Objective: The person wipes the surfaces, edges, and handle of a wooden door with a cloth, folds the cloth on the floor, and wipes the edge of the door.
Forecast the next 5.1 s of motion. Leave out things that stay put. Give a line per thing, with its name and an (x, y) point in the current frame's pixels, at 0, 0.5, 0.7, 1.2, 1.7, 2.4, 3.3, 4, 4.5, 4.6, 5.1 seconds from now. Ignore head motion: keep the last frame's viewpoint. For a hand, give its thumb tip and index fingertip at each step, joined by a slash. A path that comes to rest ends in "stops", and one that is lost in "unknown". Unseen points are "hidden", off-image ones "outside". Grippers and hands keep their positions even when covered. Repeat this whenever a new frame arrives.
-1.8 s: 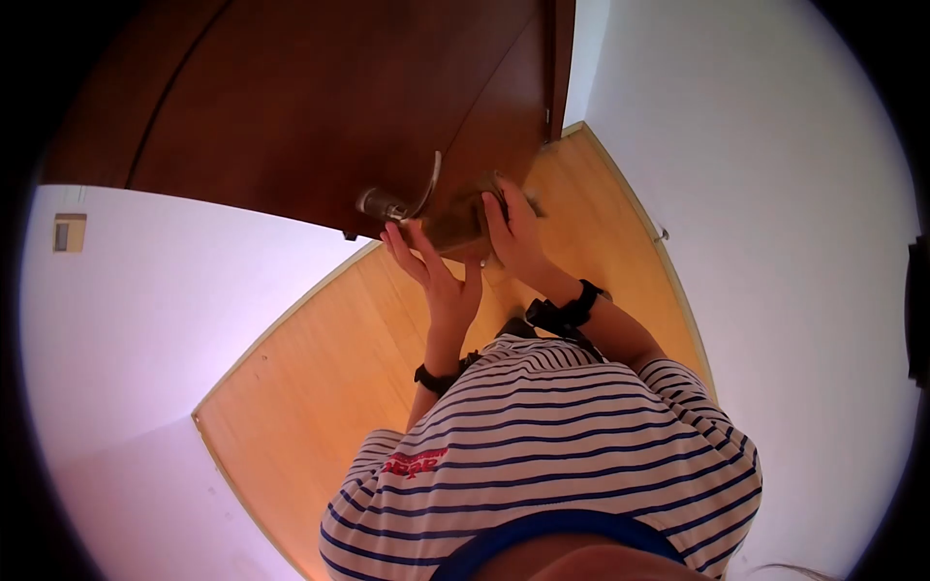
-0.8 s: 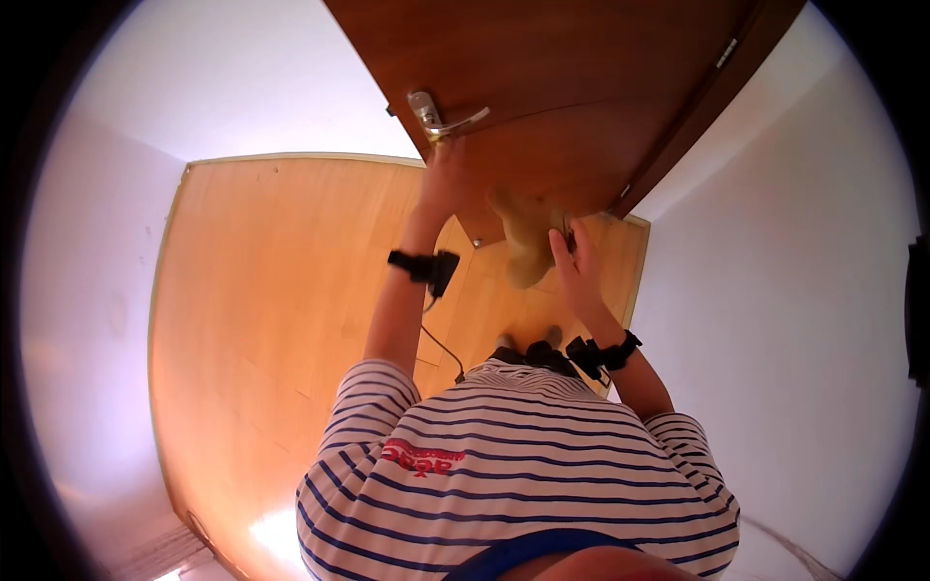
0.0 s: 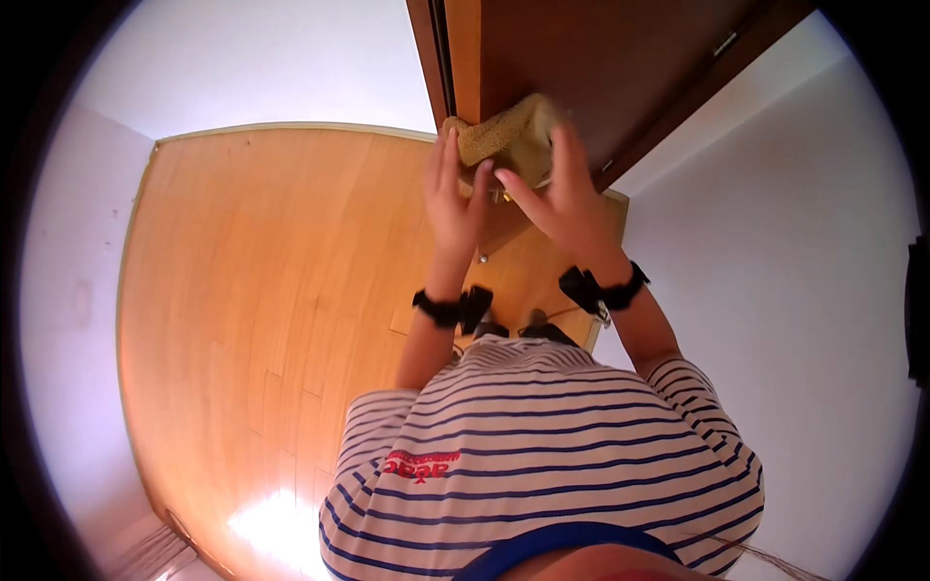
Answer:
olive-brown cloth: (503, 138) (574, 211) (559, 251) (625, 285) (647, 293) (615, 333) (591, 352) (535, 348) (546, 355) (544, 352) (561, 368)
dark wooden door: (567, 73) (655, 123) (639, 176) (683, 238) (734, 251) (739, 293) (654, 277) stops
left hand: (481, 169)/(460, 137) (541, 239)/(532, 209) (537, 258)/(540, 247) (589, 279)/(597, 252) (633, 285)/(650, 265) (601, 327)/(610, 316) (558, 342)/(557, 349) (507, 324)/(517, 312) (516, 326)/(518, 310) (506, 325)/(511, 314) (509, 330)/(510, 352)
right hand: (506, 170)/(540, 130) (547, 234)/(595, 202) (555, 270)/(569, 259) (616, 305)/(646, 283) (636, 297)/(660, 281) (604, 334)/(612, 323) (574, 371)/(582, 353) (574, 388)/(565, 372) (599, 399)/(603, 387) (597, 396)/(600, 384) (614, 387)/(615, 372)

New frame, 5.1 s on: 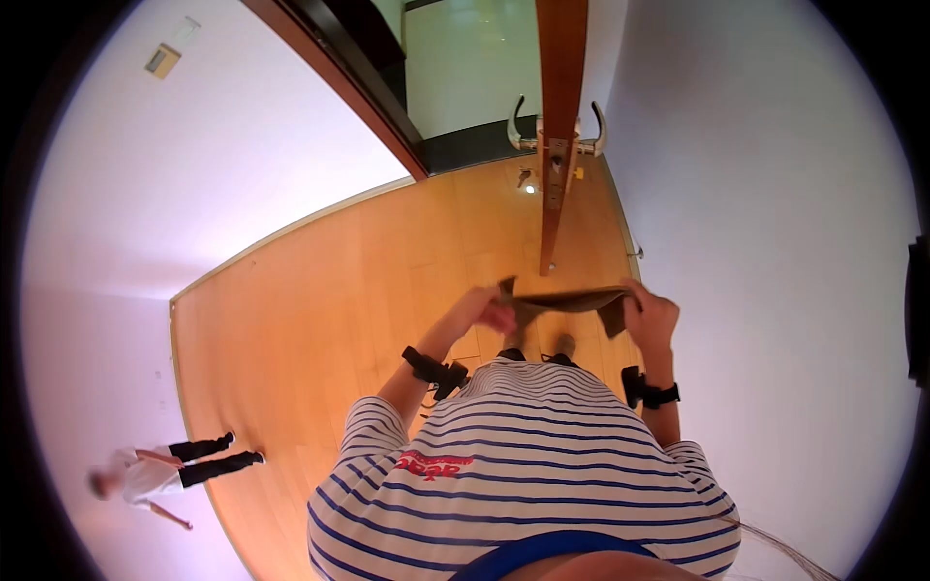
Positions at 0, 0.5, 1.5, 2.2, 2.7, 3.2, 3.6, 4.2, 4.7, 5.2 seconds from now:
olive-brown cloth: (567, 302) (544, 78) (486, 164) (473, 270) (437, 312) (489, 332) (461, 314) (479, 302) (420, 328) (477, 291)
dark wooden door: (559, 102) (559, 102) (494, 95) (397, 226) stops
left hand: (495, 286)/(510, 312) (549, 65)/(509, 13) (479, 180)/(462, 148) (469, 312)/(448, 302) (457, 320)/(431, 318) (488, 341)/(467, 336) (437, 315)/(436, 307) (465, 307)/(458, 316) (420, 337)/(423, 345) (474, 327)/(468, 339)
right hand: (637, 297)/(628, 279) (610, 51)/outside (469, 189)/(516, 129) (481, 252)/(498, 204) (448, 307)/(443, 282) (513, 325)/(505, 329) (502, 328)/(495, 316) (510, 300)/(505, 289) (419, 310)/(415, 302) (476, 256)/(482, 229)

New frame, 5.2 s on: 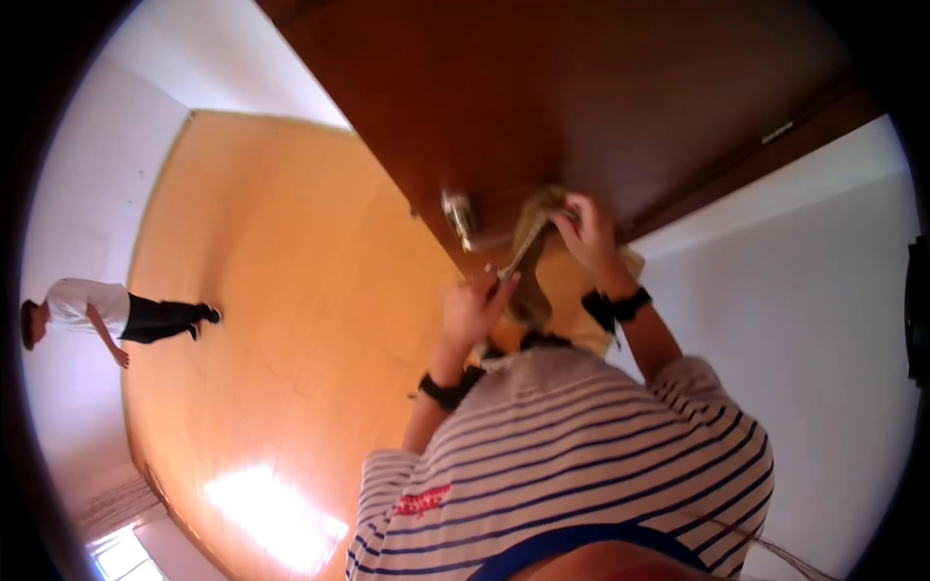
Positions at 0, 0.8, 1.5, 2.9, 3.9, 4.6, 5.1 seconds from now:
olive-brown cloth: (529, 250) (439, 118) (410, 90) (463, 235) (501, 220) (533, 210) (522, 195)
dark wooden door: (567, 109) (567, 109) (580, 94) (599, 90) (660, 147) (700, 89) (684, 33)
left hand: (508, 279)/(494, 287) (331, 160)/(303, 157) (368, 85)/(355, 79) (457, 242)/(458, 252) (475, 222)/(486, 203) (484, 235)/(498, 199) (491, 213)/(503, 187)
right hand: (545, 220)/(565, 202) (444, 89)/(595, 2) (393, 126)/(389, 76) (471, 229)/(479, 207) (509, 220)/(515, 214) (571, 221)/(567, 207) (548, 198)/(555, 178)

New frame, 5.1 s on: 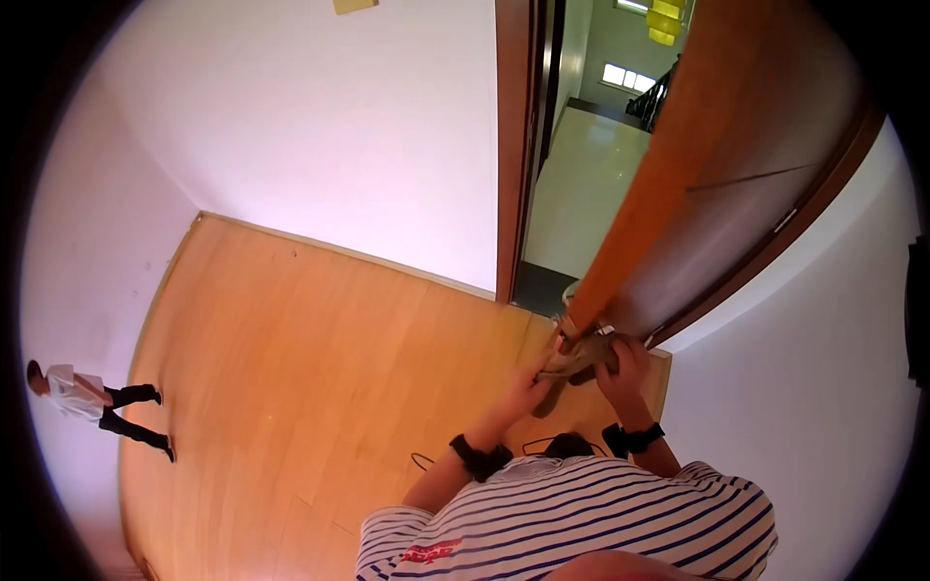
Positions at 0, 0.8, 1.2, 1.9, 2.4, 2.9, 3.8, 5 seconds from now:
olive-brown cloth: (578, 357) (587, 362) (650, 361) (732, 257) (655, 288) (655, 331) (693, 534) (728, 485)
dark wooden door: (719, 167) (674, 252) (708, 245) (732, 222) (707, 191) (753, 176) (790, 411) (792, 388)
left hand: (549, 377)/(560, 350) (578, 371)/(569, 368) (630, 385)/(637, 369) (677, 254)/(701, 218) (589, 297)/(516, 255) (580, 349)/(577, 282) (657, 505)/(695, 507) (695, 459)/(708, 473)
right hand: (601, 357)/(610, 339) (605, 367)/(612, 347) (656, 360)/(662, 342) (703, 258)/(727, 203) (651, 310)/(679, 252) (594, 357)/(636, 309) (682, 520)/(700, 520) (730, 471)/(740, 474)

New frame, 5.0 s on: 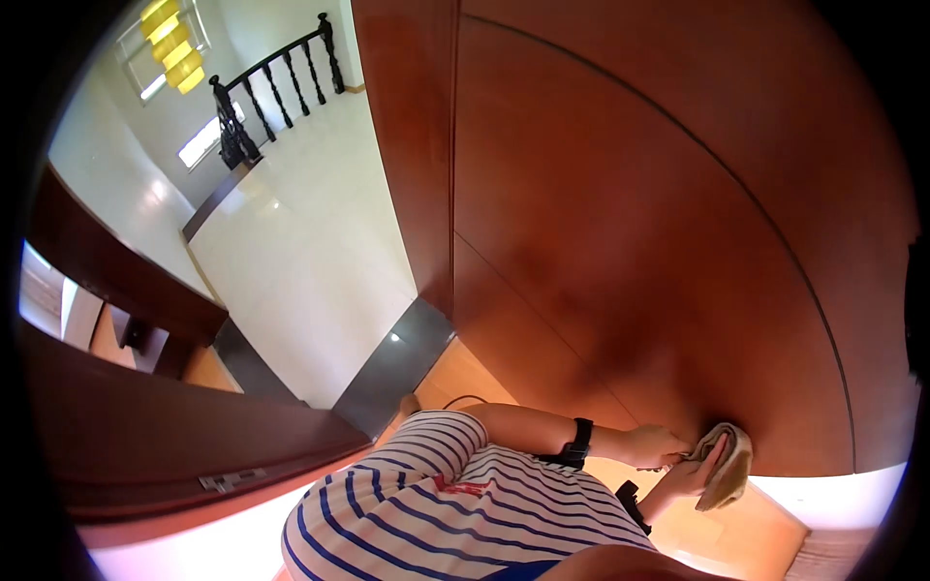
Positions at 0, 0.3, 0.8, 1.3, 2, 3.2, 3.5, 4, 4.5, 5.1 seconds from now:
olive-brown cloth: (725, 465) (724, 464) (750, 510) (723, 513) (632, 297) (656, 385) (665, 366) (661, 366) (656, 354) (659, 355)
dark wooden door: (654, 240) (638, 253) (625, 285) (641, 275) (615, 253) stops
left hand: (671, 462)/(692, 451) (645, 437)/(651, 449) (652, 465)/(653, 453) (649, 460)/(658, 442) (534, 279)/(556, 259) (589, 334)/(624, 333) (620, 322)/(639, 288) (622, 322)/(643, 291) unknown
right hand: (714, 448)/(725, 439) (719, 461)/(735, 450) (773, 530)/(779, 515) (747, 522)/(735, 516) (621, 286)/(662, 266) (643, 385)/(677, 367) (649, 356)/(689, 337) (641, 349)/(694, 341) (631, 342)/(693, 335) (613, 341)/(685, 332)

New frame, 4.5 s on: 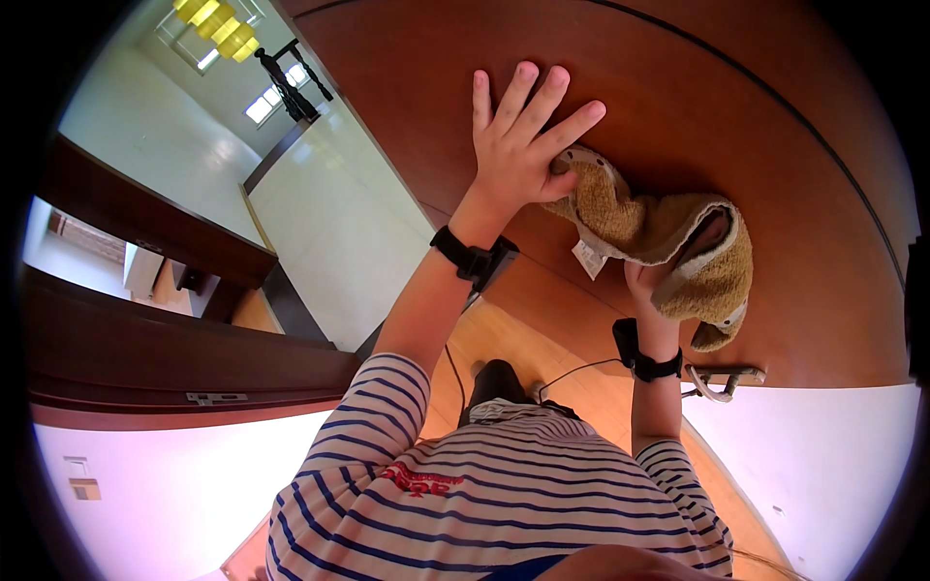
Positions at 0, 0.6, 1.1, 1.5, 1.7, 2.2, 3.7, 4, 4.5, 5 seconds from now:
olive-brown cloth: (657, 240) (661, 241) (654, 263) (672, 303) (689, 314) (706, 422) (358, 238) (372, 198) (371, 200) (333, 161)
right hand: (626, 226)/(704, 209) (615, 239)/(705, 226) (623, 245)/(686, 221) (652, 276)/(701, 258) (685, 306)/(725, 289) (652, 411)/(692, 386) (367, 237)/(366, 215) (372, 198)/(372, 176) (361, 205)/(365, 185) (338, 170)/(344, 152)

